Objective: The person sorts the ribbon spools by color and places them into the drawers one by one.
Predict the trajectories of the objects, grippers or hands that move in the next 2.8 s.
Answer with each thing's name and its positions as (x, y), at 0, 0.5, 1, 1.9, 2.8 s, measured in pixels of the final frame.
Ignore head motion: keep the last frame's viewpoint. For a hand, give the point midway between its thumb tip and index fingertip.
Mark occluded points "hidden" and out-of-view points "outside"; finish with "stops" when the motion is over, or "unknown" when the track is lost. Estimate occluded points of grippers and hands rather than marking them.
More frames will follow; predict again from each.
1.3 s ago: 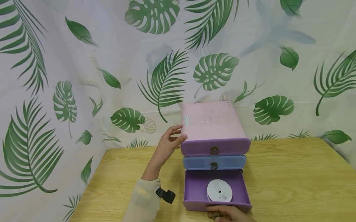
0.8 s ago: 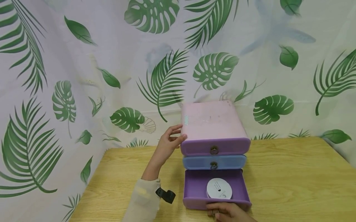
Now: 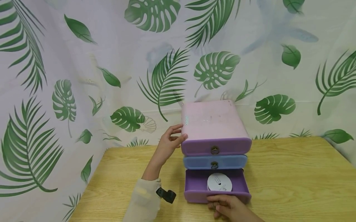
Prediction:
purple plastic drawer: (217, 188) (216, 183) (216, 178) (215, 174) (215, 174)
right hand: (213, 194) (213, 185) (213, 176) (212, 171) (214, 172)

